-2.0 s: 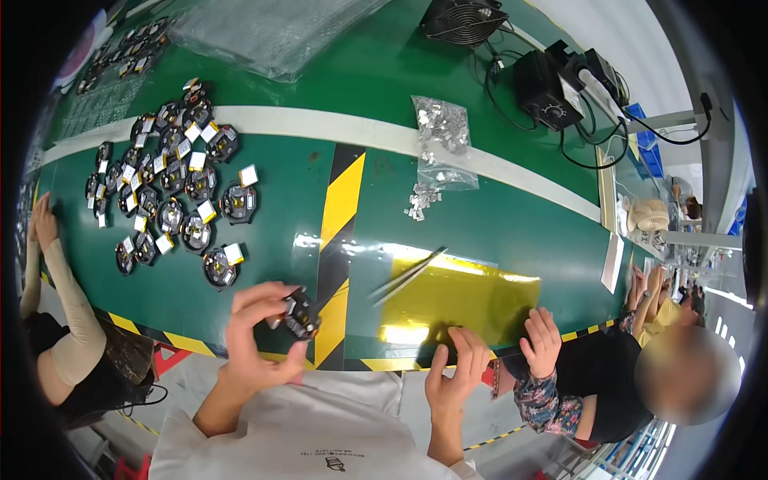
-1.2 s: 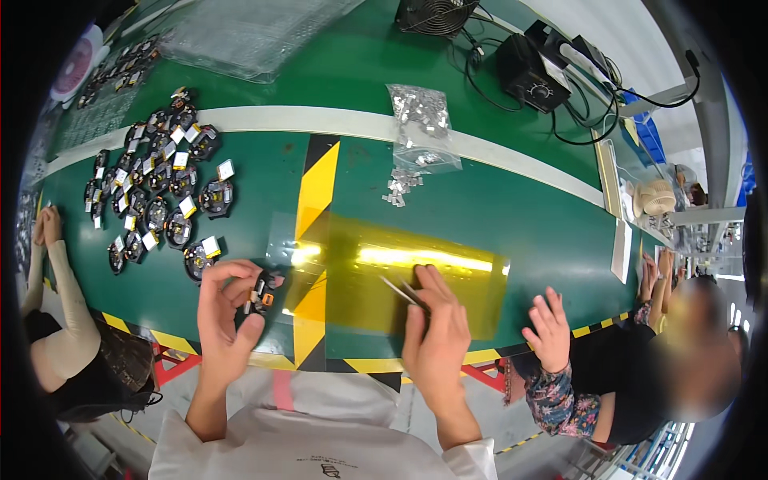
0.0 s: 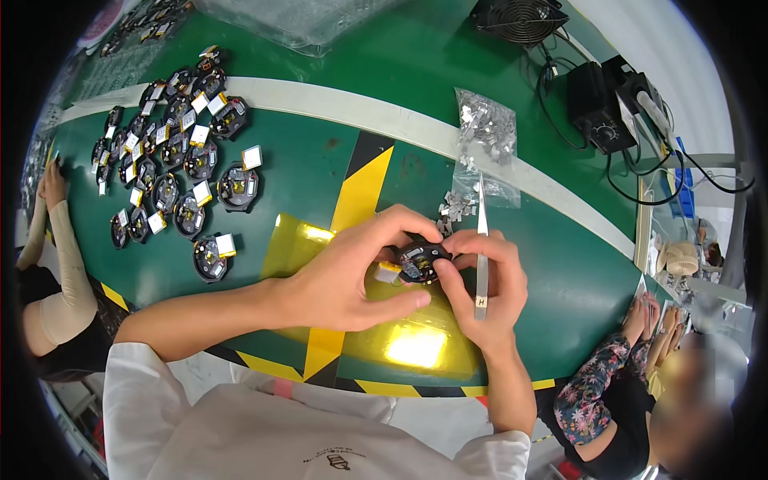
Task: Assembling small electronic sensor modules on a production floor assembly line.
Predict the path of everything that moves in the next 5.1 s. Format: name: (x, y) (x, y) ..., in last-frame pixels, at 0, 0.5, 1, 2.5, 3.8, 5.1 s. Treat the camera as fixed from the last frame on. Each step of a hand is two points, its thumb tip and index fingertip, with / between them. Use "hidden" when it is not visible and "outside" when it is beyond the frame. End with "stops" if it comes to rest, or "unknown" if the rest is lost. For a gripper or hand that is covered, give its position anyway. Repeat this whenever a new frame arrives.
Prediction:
round black sensor module with battery: (421, 262) (411, 267) (401, 259) (401, 269) (404, 262) (407, 255)
metal tweezers: (482, 252) (490, 253) (500, 281) (474, 312) (525, 232) (524, 229)
left hand: (413, 296)/(438, 240) (415, 279)/(422, 250) (408, 263)/(427, 246) (406, 252)/(418, 251) (403, 270)/(433, 248) (405, 263)/(433, 241)
right hand: (439, 262)/(462, 240) (459, 262)/(461, 244) (483, 277)/(489, 248) (428, 312)/(440, 282) (517, 214)/(500, 220) (512, 213)/(498, 220)

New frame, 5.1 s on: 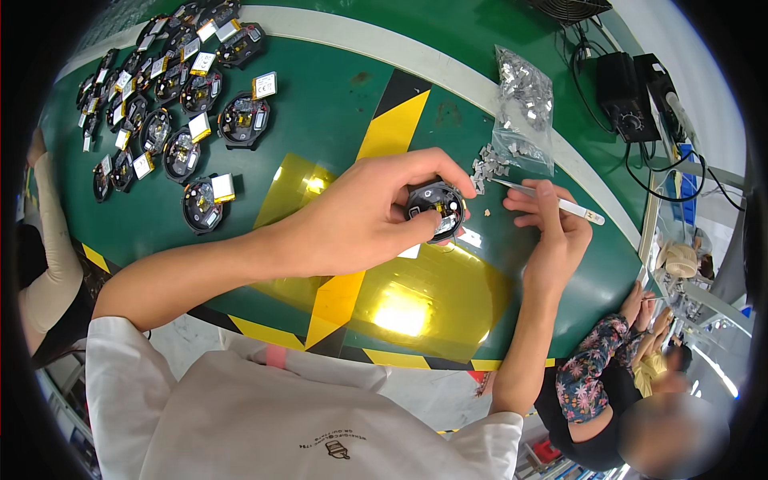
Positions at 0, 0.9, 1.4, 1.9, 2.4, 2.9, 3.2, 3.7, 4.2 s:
round black sensor module with battery: (436, 211) (435, 213) (435, 211) (432, 225) (426, 228) stops
metal tweezers: (548, 200) (546, 198) (562, 232) (493, 303) (485, 305) (486, 306) (477, 306) (467, 312) (468, 306)
tiny silver piece: hidden (488, 178) (511, 187) (451, 220) hidden hidden hidden hidden hidden
left hand: (432, 219)/(466, 198) (434, 222)/(466, 201) (434, 215)/(464, 190) (430, 229)/(463, 214) (433, 227)/(462, 221) (440, 223)/(462, 218) (437, 222)/(461, 214) (431, 224)/(461, 220) (432, 229)/(460, 228)
right hand: (544, 180)/(525, 187) (540, 179)/(522, 185) (569, 223)/(554, 213) (451, 285)/(473, 265) (449, 280)/(464, 265) (450, 277)/(466, 263) (452, 273)/(463, 267) (456, 277)/(462, 276) (453, 278)/(460, 274)

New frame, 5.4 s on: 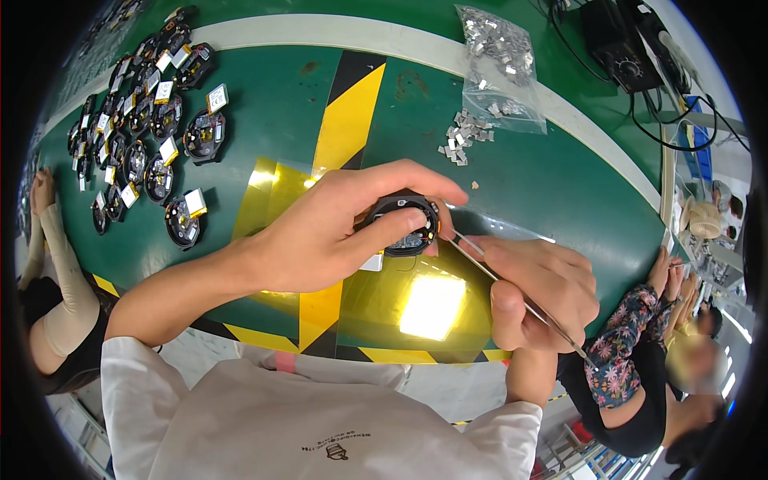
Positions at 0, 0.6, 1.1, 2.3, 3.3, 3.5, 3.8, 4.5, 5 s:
round black sensor module with battery: (403, 224) (403, 225) (402, 223) (423, 218) (421, 224) (417, 222) (422, 214) hidden hidden
metal tweezers: (523, 300) (507, 299) (517, 298) (479, 247) (467, 248) (462, 248) (472, 243) hidden hidden
left hand: (418, 219)/(456, 200) (423, 225)/(456, 203) (423, 224)/(441, 210) (419, 244)/(435, 202) (409, 248)/(422, 215) (407, 247)/(419, 217) (409, 243)/(429, 210) (482, 245)/(480, 209) (488, 230)/(478, 183)
right hand: (478, 274)/(499, 251) (460, 275)/(477, 253) (469, 277)/(489, 252) (456, 247)/(460, 230) (446, 247)/(451, 233) (442, 248)/(446, 232) (451, 239)/(458, 226) (482, 229)/(492, 225) (482, 211)/(489, 212)

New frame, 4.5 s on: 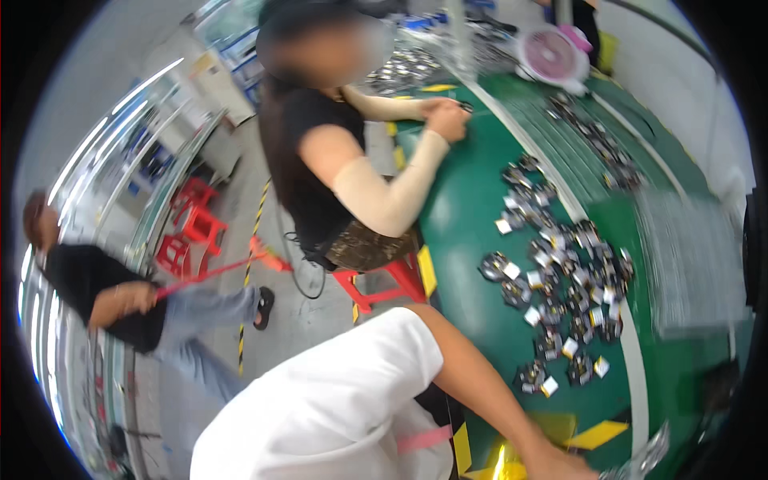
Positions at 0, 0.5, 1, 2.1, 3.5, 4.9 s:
round black sensor module with battery: hidden hidden outside outside (581, 457) hidden
left hand: outside outside outside/(568, 479) outside (567, 461)/(591, 460) outside

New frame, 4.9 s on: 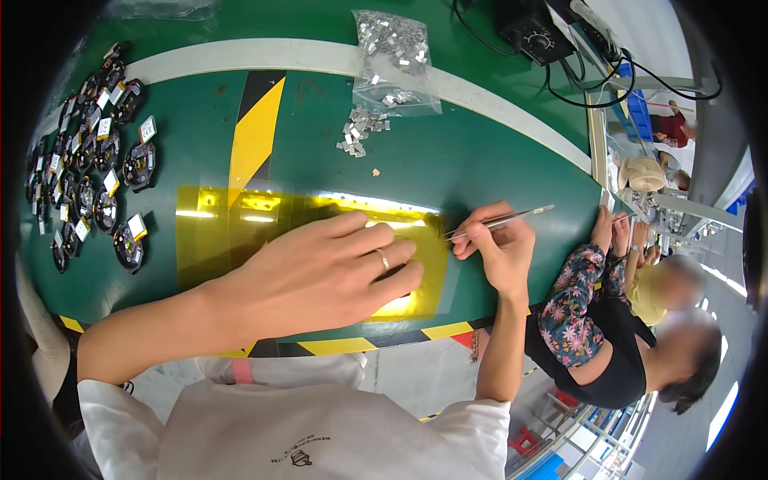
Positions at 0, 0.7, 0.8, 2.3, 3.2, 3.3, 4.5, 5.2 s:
round black sensor module with battery: hidden hidden hidden (323, 171) (318, 173) (318, 174) (323, 189) (324, 180)
metal tweezers: (499, 221) (498, 210) (497, 211) (431, 149) (430, 158) (430, 158) (456, 176) (471, 200)
left hand: (370, 279)/(398, 265) (374, 249)/(415, 235) (374, 249)/(416, 235) (334, 178)/(347, 143) (336, 173)/(339, 148) (336, 173)/(339, 148) (337, 192)/(346, 174) (334, 184)/(351, 169)
right hand: (468, 222)/(468, 220) (468, 210)/(466, 212) (468, 211)/(466, 213) (394, 137)/(390, 139) (373, 148)/(379, 142) (372, 148)/(378, 143) (427, 161)/(426, 151) (436, 173)/(432, 154)

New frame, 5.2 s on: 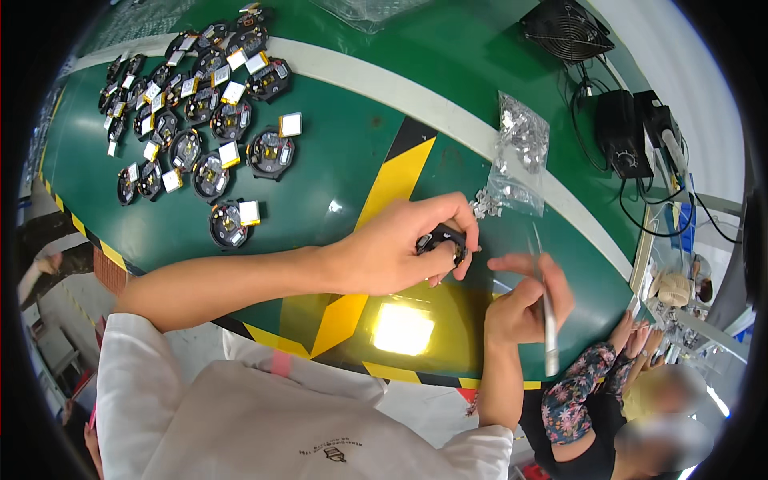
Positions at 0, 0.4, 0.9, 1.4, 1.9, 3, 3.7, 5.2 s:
round black sensor module with battery: (442, 245) (441, 223) outside (408, 443) (552, 325) (580, 335) stops
round black sensor module with battery: (230, 223) (230, 223) (230, 223) (230, 223) (230, 223) (282, 301) (453, 471) hidden
metal tweezers: (545, 300) (481, 265) (498, 436) hidden hidden (283, 260) (463, 460) hidden
red stool with woven brown cushion: hidden hidden outside outside outside outside (320, 455) hidden
left hand: (447, 250)/(466, 244) (443, 216)/(457, 208) (398, 457)/(394, 452) (383, 437)/(383, 427) (213, 408)/(222, 408) (343, 412)/(340, 401) (340, 376)/(307, 352) unknown
right hand: (530, 275)/(527, 253) (469, 223)/(477, 210) (480, 433)/(466, 419) (420, 429)/(422, 420) (564, 319)/(568, 316) (286, 293)/(268, 280) (448, 458)/(452, 449) unknown

